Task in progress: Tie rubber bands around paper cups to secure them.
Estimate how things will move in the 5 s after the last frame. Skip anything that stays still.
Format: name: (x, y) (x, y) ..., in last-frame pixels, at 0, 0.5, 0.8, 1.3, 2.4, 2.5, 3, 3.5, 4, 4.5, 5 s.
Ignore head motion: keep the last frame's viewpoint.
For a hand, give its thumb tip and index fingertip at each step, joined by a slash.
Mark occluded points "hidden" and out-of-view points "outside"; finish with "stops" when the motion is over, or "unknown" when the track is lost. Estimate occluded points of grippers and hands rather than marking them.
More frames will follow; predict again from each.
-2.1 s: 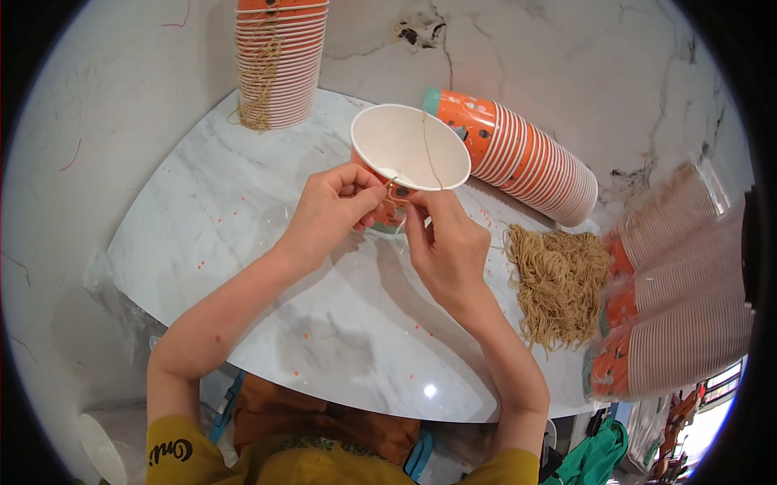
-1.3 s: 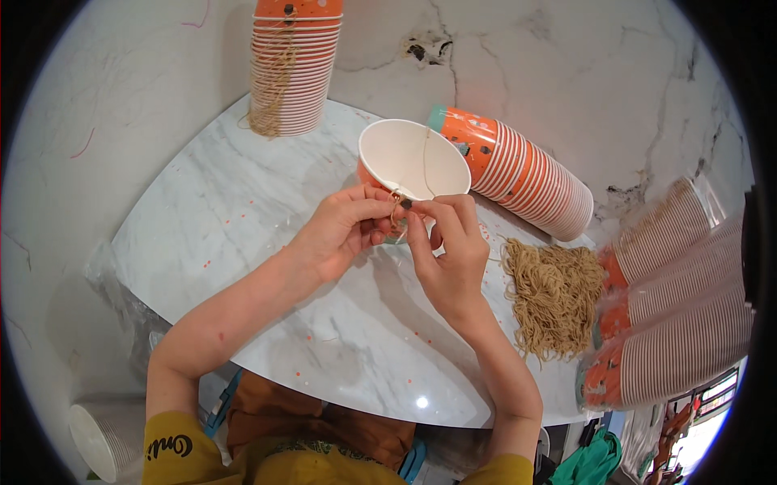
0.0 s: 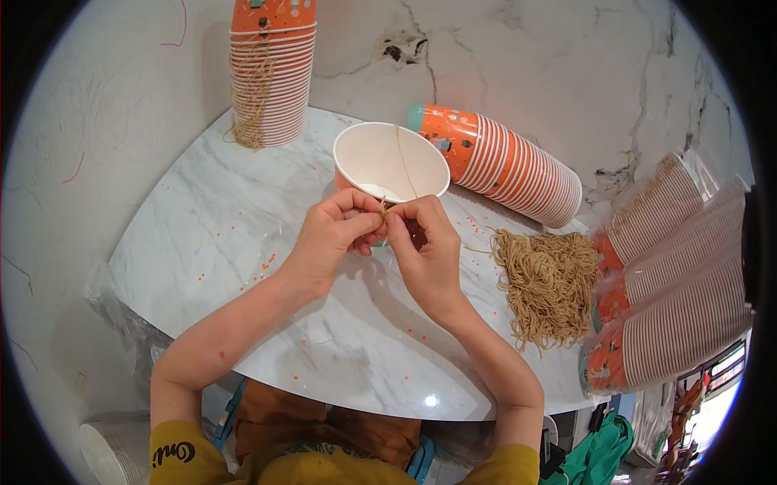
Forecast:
tan string: (385, 209) (380, 209) (380, 209) (379, 215) (373, 201) (373, 202) (374, 199) (374, 199) (372, 207) (371, 205) (371, 200)
left hand: (374, 215)/(376, 213) (374, 209)/(376, 208) (375, 212)/(376, 212) (371, 205)/(371, 216) (365, 221)/(365, 215) (361, 222)/(364, 215) (357, 221)/(361, 205) (357, 224)/(358, 209) (358, 215)/(358, 217) (355, 209)/(362, 219) (358, 205)/(368, 215)
right hand: (385, 220)/(391, 219) (382, 221)/(384, 215) (385, 219)/(387, 217) (380, 233)/(387, 225) (380, 210)/(386, 207) (378, 211)/(384, 207) (373, 222)/(377, 208) (375, 223)/(378, 215) (378, 218)/(385, 211) (378, 225)/(380, 218) (374, 223)/(378, 210)

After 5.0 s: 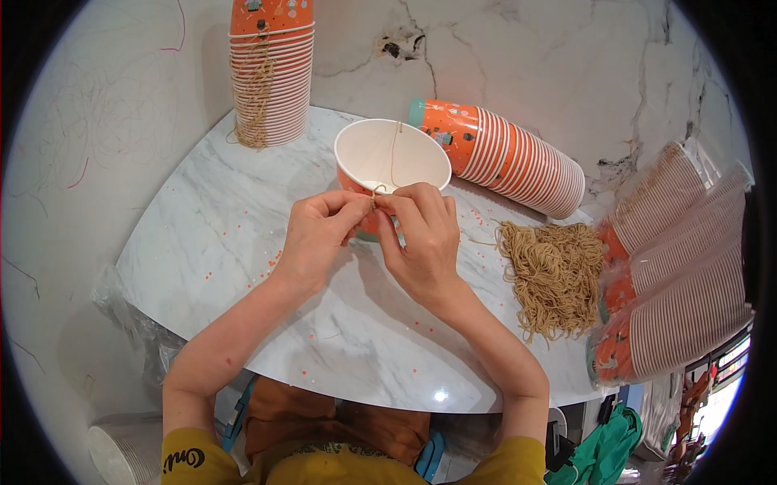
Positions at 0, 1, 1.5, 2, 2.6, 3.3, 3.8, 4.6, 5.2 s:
tan string: (378, 194) (381, 198) (382, 202) (393, 198) (376, 203) (374, 207) (368, 209) (389, 210) (388, 215)
left hand: (365, 200)/(375, 209) (368, 211)/(368, 205) (365, 211)/(365, 209) (364, 208)/(385, 194) (360, 202)/(369, 195) (350, 191)/(354, 184) (348, 187)/(347, 185) (363, 210)/(376, 182) (367, 215)/(373, 210)
right hand: (381, 217)/(384, 204) (386, 213)/(388, 211) (394, 218)/(396, 213) (392, 227)/(390, 218) (387, 226)/(384, 218) (390, 228)/(391, 221) (388, 238)/(387, 229) (403, 225)/(406, 219) (404, 223)/(412, 196)

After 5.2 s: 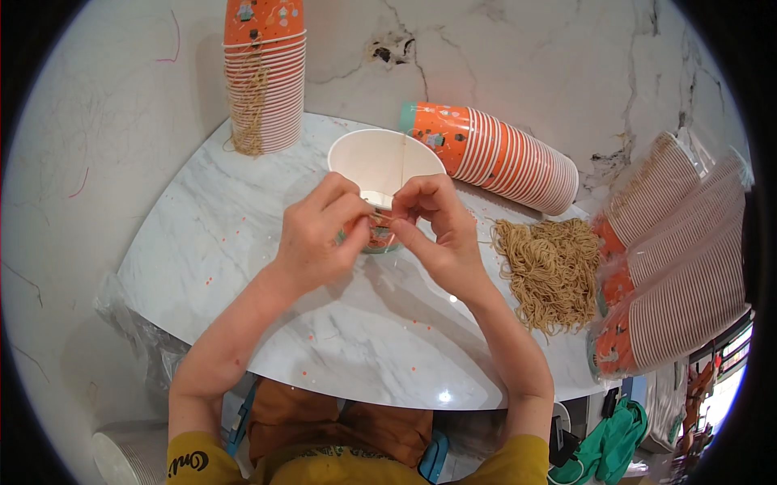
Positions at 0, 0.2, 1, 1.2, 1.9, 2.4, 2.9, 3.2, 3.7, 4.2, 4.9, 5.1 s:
orange paper cup: (385, 183) (384, 184) (388, 179) (384, 179) (377, 181) (363, 160) (363, 154) (376, 145) (374, 110) (277, 46) outside outside
tan string: (381, 216) (386, 204) (366, 213) (355, 217) (369, 191) (334, 190) (310, 190) (317, 186) (320, 178) hidden hidden hidden
left hand: (361, 217)/(366, 212) (346, 203)/(355, 193) (356, 199)/(357, 211) (347, 195)/(351, 206) (352, 208)/(356, 192) (313, 170)/(313, 175) (305, 178)/(305, 185) (308, 169)/(309, 176) (304, 146)/(314, 153) (217, 100)/(274, 108) (192, 15)/(196, 8) outside
right hand: (396, 224)/(404, 197) (411, 216)/(420, 191) (391, 238)/(383, 228) (389, 243)/(375, 234) (410, 211)/(400, 187) (434, 190)/(434, 185) (404, 209)/(396, 213) (404, 203)/(391, 205) (426, 158)/(413, 159) (349, 75)/(337, 86) (320, 16)/(310, 22) (320, 3)/(309, 8)

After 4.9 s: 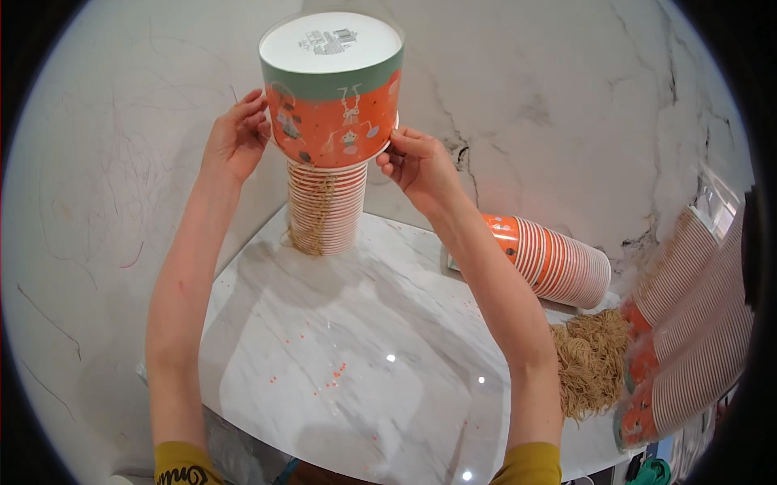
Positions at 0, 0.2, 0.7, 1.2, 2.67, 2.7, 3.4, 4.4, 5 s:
orange paper cup: (331, 92) (339, 73) (329, 59) (330, 72) (332, 109) (333, 110) (337, 121) stops
orange paper cup: (498, 239) (498, 239) (498, 239) (498, 239) (498, 239) (498, 239) (498, 239) (489, 245) (435, 223)
left hand: (257, 102)/(259, 93) (272, 80)/(274, 70) (275, 77)/(287, 66) (287, 78)/(294, 93) (292, 134)/(289, 132) (290, 138)/(287, 136) (329, 240)/(317, 230) (450, 242)/(446, 246) (375, 199)/(377, 204)
right hand: (392, 132)/(383, 137) (389, 113)/(378, 118) (379, 85)/(379, 84) (371, 98)/(372, 95) (364, 146)/(368, 135) (361, 156)/(367, 142) (509, 329)/(507, 324) (517, 274)/(530, 257) (513, 273)/(527, 254)

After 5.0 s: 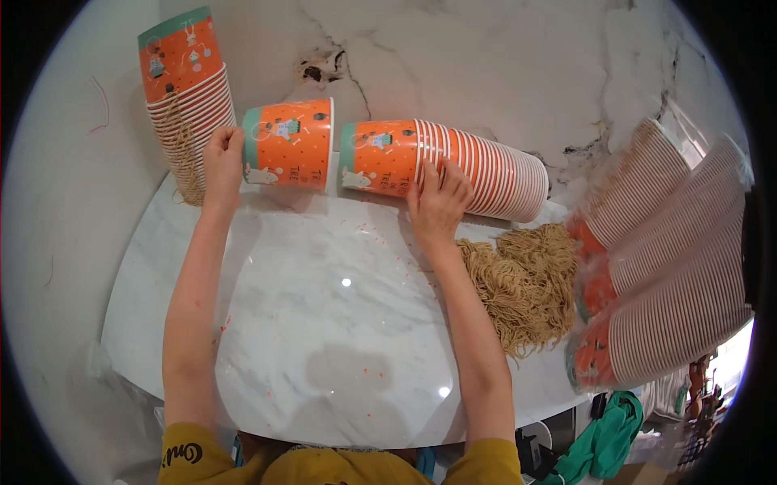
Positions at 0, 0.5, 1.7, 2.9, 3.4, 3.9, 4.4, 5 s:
orange paper cup: (289, 143) (273, 202) (281, 316) (251, 223) (242, 225) (248, 231) (261, 224) (259, 219)
left hand: (238, 131)/(243, 136) (207, 203)/(217, 196) (252, 265)/(259, 250) (263, 274)/(270, 262) (263, 262)/(261, 247) (256, 257)/(255, 242) (264, 262)/(264, 250) (267, 263)/(270, 251)
right hand: (415, 184)/(428, 161) (399, 179)/(411, 158) (329, 241)/(333, 240) (313, 254)/(292, 238) (289, 275)/(269, 244) (279, 288)/(263, 258) (292, 266)/(282, 236) (300, 268)/(279, 248)

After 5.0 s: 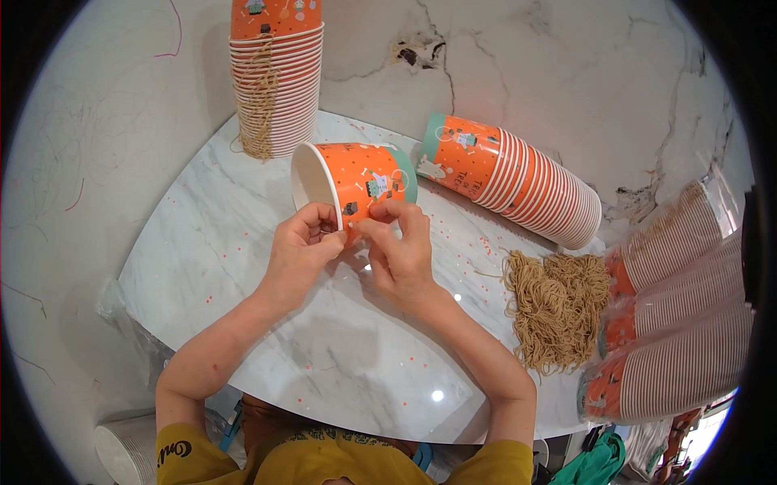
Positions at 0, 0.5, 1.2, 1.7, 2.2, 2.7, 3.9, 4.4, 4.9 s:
orange paper cup: (352, 188) (350, 183) (337, 192) (382, 208) (374, 201) (374, 201) (374, 201) (355, 197) (329, 206)
tan string: hidden hidden (499, 277) (490, 271) (438, 275) (341, 261) (360, 265) (377, 255) (377, 248)
left hand: (343, 235)/(347, 222) (338, 232)/(340, 221) (323, 234)/(338, 225) (343, 245)/(367, 225) (349, 270)/(373, 259) (321, 228)/(334, 218) (351, 254)/(355, 250) (340, 237)/(350, 225) (353, 247)/(359, 234)
right hand: (373, 247)/(361, 223) (375, 250)/(363, 224) (386, 234)/(387, 223) (490, 275)/(491, 266) (447, 282)/(450, 274) (356, 271)/(356, 270) (370, 261)/(365, 266) (381, 253)/(386, 259) (379, 250)/(386, 251)

